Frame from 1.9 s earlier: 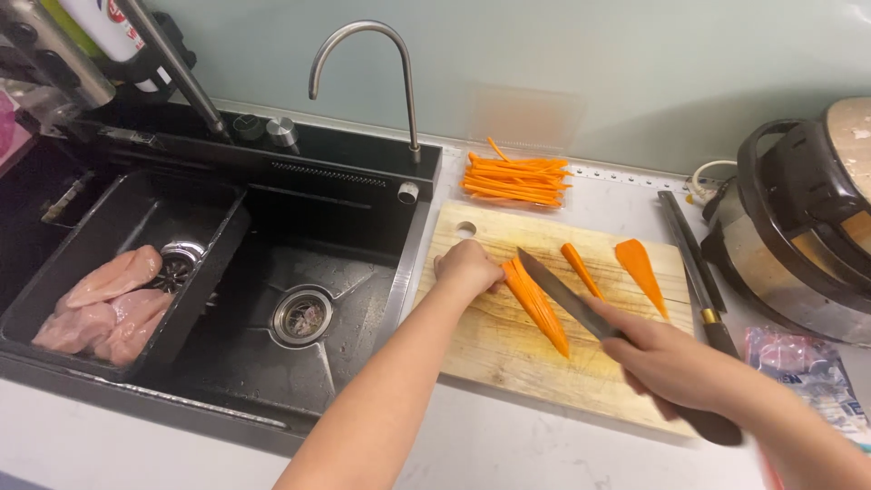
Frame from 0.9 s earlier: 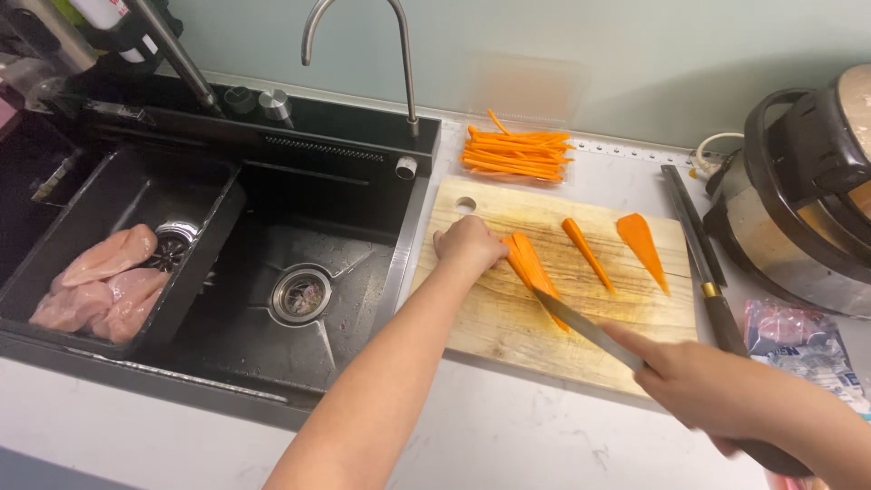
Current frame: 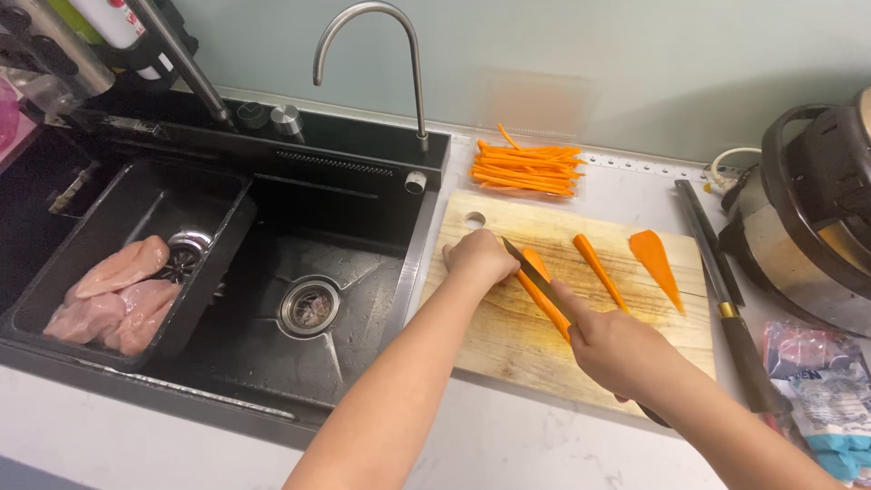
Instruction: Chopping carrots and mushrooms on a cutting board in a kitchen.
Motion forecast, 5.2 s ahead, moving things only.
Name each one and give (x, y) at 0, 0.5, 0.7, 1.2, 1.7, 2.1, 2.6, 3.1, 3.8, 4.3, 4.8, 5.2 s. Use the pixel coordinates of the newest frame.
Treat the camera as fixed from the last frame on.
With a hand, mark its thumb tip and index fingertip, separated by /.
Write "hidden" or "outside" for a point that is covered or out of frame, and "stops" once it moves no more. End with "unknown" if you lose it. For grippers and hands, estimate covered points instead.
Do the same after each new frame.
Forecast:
kitchen knife with dark wooden handle: (578, 324) (617, 350) (669, 391) (680, 320) (685, 289) (698, 301) (682, 261) (635, 289) (616, 312) (626, 319) (703, 378) (619, 308)
carrot slice cut into thin strips: (544, 295) (548, 291) (545, 286) (553, 309) (555, 270) (534, 168) hidden hidden hidden hidden hidden hidden
wide flat tapered carrot slice: (657, 265) (657, 265) (657, 265) (657, 265) (657, 265) (657, 265) (638, 261) (558, 299) (559, 287) stops
left hand: (515, 268)/(503, 272) (515, 267)/(504, 271) (515, 264)/(506, 266) (523, 282)/(542, 272) (514, 253)/(520, 239) (538, 174)/(530, 142) (587, 243)/(587, 228) (551, 269)/(559, 237) (544, 257)/(539, 257) (545, 257)/(543, 258) (549, 258)/(549, 264) (549, 251)/(545, 262)
right hand: (578, 327)/(556, 281) (618, 349)/(581, 303) (657, 391)/(616, 336) (660, 316)/(656, 276) (671, 305)/(672, 270) (688, 318)/(695, 286) (658, 282)/(713, 221) (606, 292)/(638, 242) (601, 312)/(598, 271) (618, 315)/(602, 270) (687, 378)/(654, 326) (604, 302)/(597, 258)

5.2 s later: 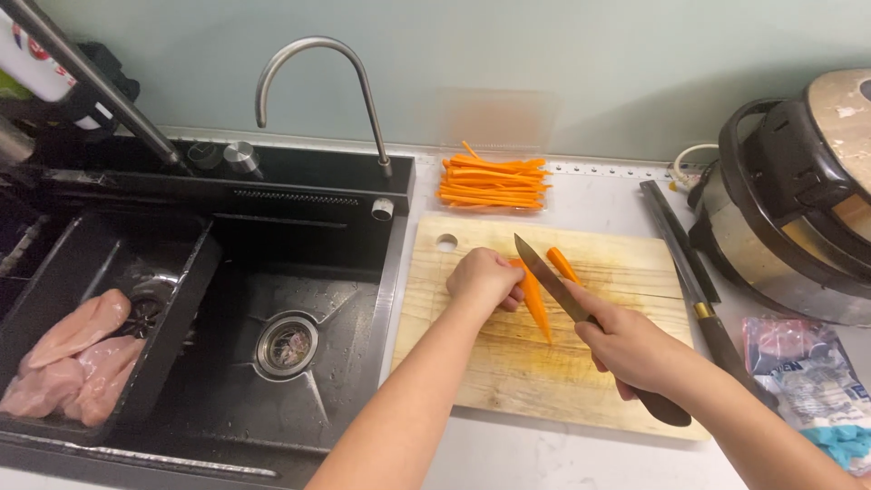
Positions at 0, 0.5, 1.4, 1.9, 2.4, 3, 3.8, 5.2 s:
kitchen knife with dark wooden handle: (593, 328) (605, 333) (594, 330) (581, 320) (658, 414) (594, 334) (625, 392) (571, 333)
right hand: (577, 324)/(567, 277) (586, 328)/(572, 288) (578, 326)/(566, 282) (566, 317)/(554, 272) (638, 404)/(605, 349) (575, 329)/(563, 285) (610, 383)/(587, 335) (561, 328)/(546, 278)

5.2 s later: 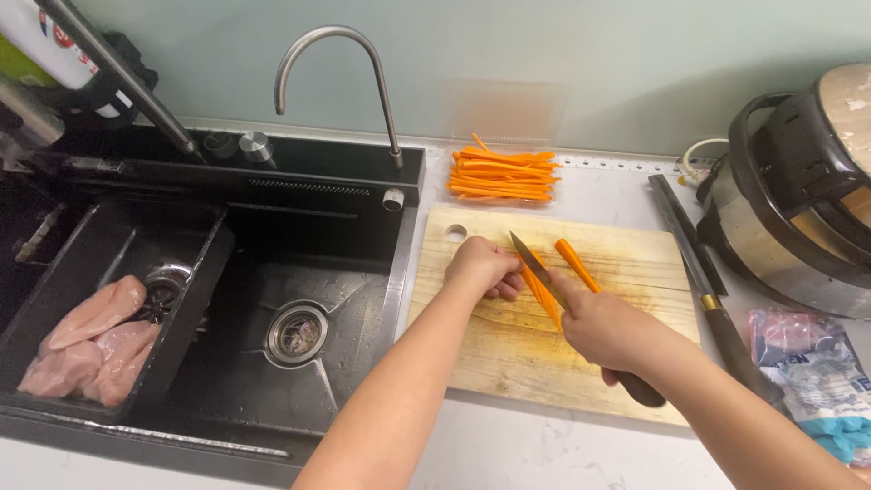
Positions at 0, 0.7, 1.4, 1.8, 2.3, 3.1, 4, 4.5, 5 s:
kitchen knife with dark wooden handle: (580, 318) (687, 327) (629, 281) (621, 283) (607, 280) (605, 313) (587, 329) (579, 325) (569, 313)
wide flat tapered carrot slice: (540, 290) (542, 288) (521, 181) (518, 172) hidden hidden hidden hidden hidden
long narrow carrot piece: (581, 269) (581, 269) (581, 269) (581, 269) (567, 279) (549, 294) (544, 297) stops
left hand: (521, 262)/(515, 271) (523, 270)/(548, 254) (491, 201)/(503, 185) (523, 187)/(517, 151) (545, 256)/(541, 239) (531, 261)/(518, 250) (510, 270)/(504, 266) (513, 266)/(498, 262) (515, 266)/(495, 255)
right hand: (571, 312)/(556, 265) (668, 325)/(656, 279) (600, 304)/(642, 237) (597, 305)/(636, 246) (586, 307)/(627, 239) (588, 318)/(596, 270) (585, 342)/(570, 283) (582, 333)/(560, 279) (584, 328)/(555, 272)

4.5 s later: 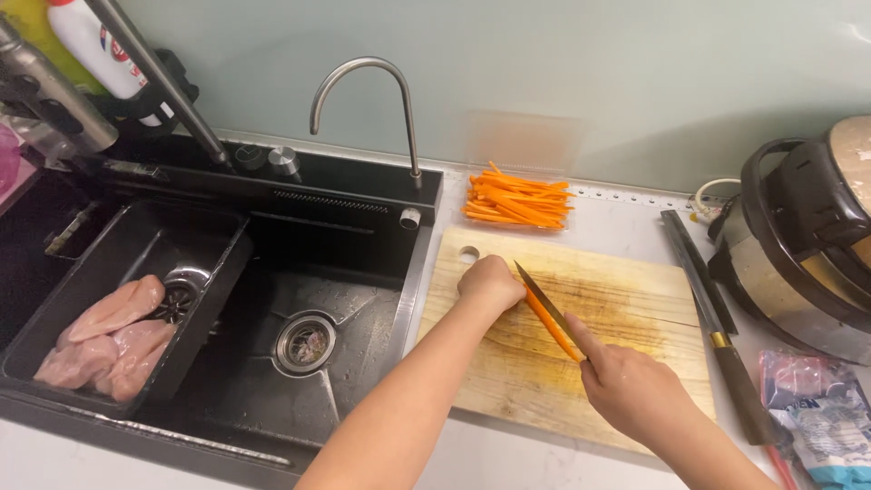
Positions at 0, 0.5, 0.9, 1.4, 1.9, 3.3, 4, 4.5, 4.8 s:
kitchen knife with dark wooden handle: (585, 357) (576, 344) (617, 380) (721, 457) (604, 323) (598, 340) (660, 398) (709, 406) (633, 374)
long narrow carrot piece: (551, 324) (550, 323) (553, 322) (553, 320) (554, 320) (554, 326) (556, 322) (525, 332) (520, 336)
left hand: (521, 293)/(507, 288) (524, 293)/(504, 281) (527, 297)/(505, 285) (521, 293)/(512, 289) (536, 292)/(516, 294) (529, 288)/(508, 280) (533, 287)/(513, 279) (524, 292)/(511, 294) (502, 303)/(494, 304)
right hand: (588, 365)/(568, 309) (590, 360)/(563, 301) (633, 397)/(595, 339) (726, 471)/(679, 412) (579, 342)/(603, 283) (603, 356)/(582, 310) (667, 401)/(623, 351) (702, 413)/(671, 358) (615, 378)/(602, 328)

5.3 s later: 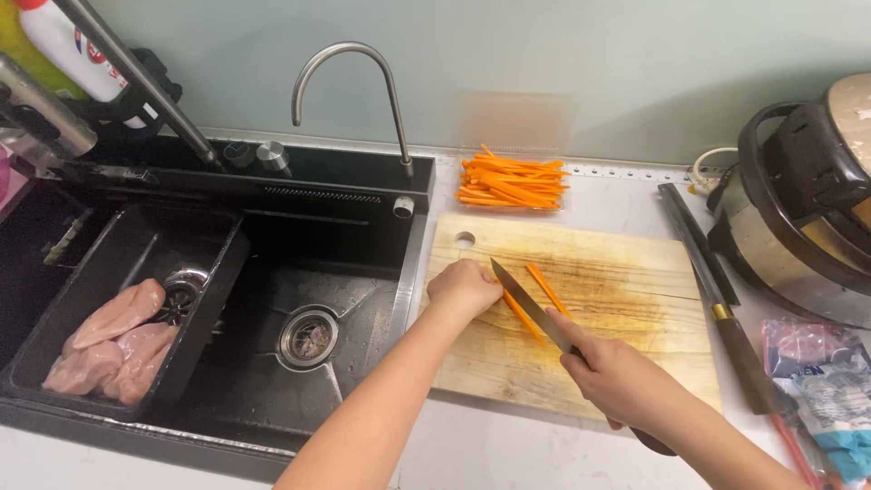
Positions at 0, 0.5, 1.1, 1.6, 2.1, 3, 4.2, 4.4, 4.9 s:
kitchen knife with dark wooden handle: (574, 354) (586, 344) (580, 346) (590, 343) (649, 390) (629, 312) (640, 316) stops
long narrow carrot piece: (523, 317) (520, 314) (523, 316) (523, 312) (521, 311) (534, 323) (536, 271) (537, 260) (564, 241)
left hand: (500, 290)/(489, 293) (504, 290)/(482, 281) (498, 286)/(481, 277) (498, 284)/(482, 276) (498, 282)/(480, 274) (513, 304)/(514, 297) (526, 277)/(528, 279) (516, 280)/(516, 282) (509, 267)/(520, 251)
right hand: (562, 357)/(549, 310) (572, 349)/(560, 304) (564, 349)/(555, 305) (584, 345)/(556, 303) (638, 398)/(604, 343) (626, 326)/(630, 295) (549, 275)/(549, 280) (552, 270)/(553, 283) (564, 249)/(568, 257)

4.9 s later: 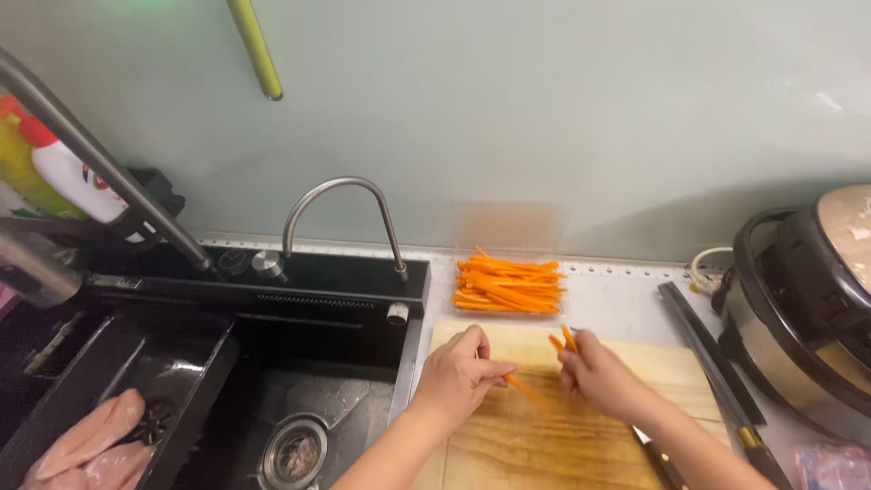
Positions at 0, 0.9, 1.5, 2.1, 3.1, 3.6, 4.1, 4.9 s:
clear plastic box with sliced mushrooms and sausage: hidden hidden outside outside (548, 368) (589, 365) (639, 299) (610, 288)
left hand: (504, 385)/(515, 369) (526, 310)/(511, 252) outside outside (510, 345)/(532, 347) (533, 333)/(587, 336) (599, 283)/(594, 280) (561, 324)/(553, 319)
right hand: (561, 353)/(567, 359) (594, 343)/(597, 315) outside outside (679, 408)/(687, 376) (617, 447)/(661, 328) (709, 269)/(688, 266) (663, 237)/(653, 243)

